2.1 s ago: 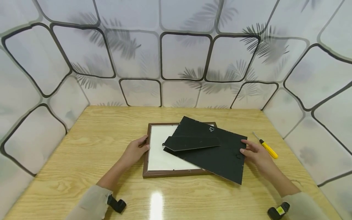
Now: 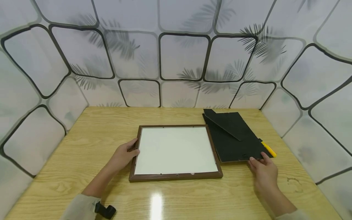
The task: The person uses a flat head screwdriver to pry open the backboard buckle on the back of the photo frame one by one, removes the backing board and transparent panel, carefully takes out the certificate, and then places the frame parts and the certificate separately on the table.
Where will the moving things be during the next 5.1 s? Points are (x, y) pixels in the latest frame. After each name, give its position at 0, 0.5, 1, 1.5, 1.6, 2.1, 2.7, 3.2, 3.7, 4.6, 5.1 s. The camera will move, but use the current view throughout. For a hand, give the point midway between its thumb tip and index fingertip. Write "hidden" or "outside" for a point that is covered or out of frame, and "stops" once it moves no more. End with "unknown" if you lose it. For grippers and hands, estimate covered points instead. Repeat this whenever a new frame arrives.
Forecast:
right hand: (256, 155) (253, 157) (253, 155) (232, 145) (218, 145) (163, 151) (152, 158) (154, 157) (154, 156) (143, 159) (161, 146)

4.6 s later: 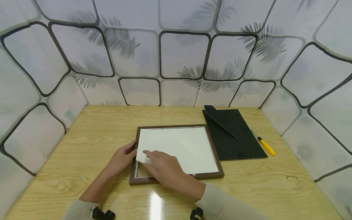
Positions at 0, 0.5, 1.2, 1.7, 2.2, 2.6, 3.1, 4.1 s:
brown wooden photo frame: (175, 153) (175, 153) (175, 153) (175, 153) (175, 153) (175, 155) (175, 160) (176, 163)
white paper certificate: (176, 150) (180, 149) (188, 142) (199, 138) (205, 124) (191, 101) (175, 105) (173, 119)
right hand: (143, 157) (161, 144) (198, 139) (215, 138) (219, 119) (213, 91) (203, 108) (199, 124)

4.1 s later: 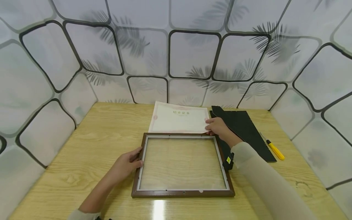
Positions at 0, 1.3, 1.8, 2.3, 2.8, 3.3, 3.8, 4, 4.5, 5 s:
transparent plastic panel: (181, 163) (181, 163) (181, 163) (181, 163) (181, 163) (182, 169) stops
right hand: (205, 124) (203, 124) (184, 148) (165, 184) (162, 199) (162, 197) (162, 188) (164, 180) (160, 173) (148, 176)

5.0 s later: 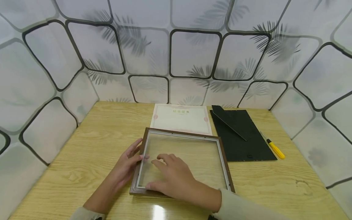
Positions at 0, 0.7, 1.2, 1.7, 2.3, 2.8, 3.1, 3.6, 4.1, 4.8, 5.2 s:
transparent plastic panel: (182, 161) (182, 161) (181, 160) (187, 152) (218, 152) (249, 149) (263, 147) (271, 146) (262, 136) (185, 123) (157, 121)
left hand: (143, 147) (143, 148) (144, 149) (144, 151) (144, 153) stops
right hand: (148, 174) (142, 174) (148, 164) (163, 154) (217, 138) (278, 132) (312, 132) (331, 137) (325, 130) (227, 118) (195, 115)

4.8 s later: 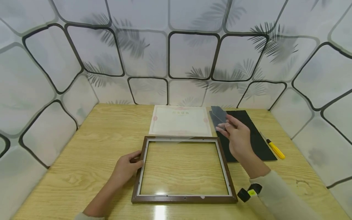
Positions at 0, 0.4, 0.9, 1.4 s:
transparent plastic panel: (184, 124) (156, 123) (135, 124) (121, 124)
right hand: (226, 119) (194, 116) (168, 122) (148, 124)

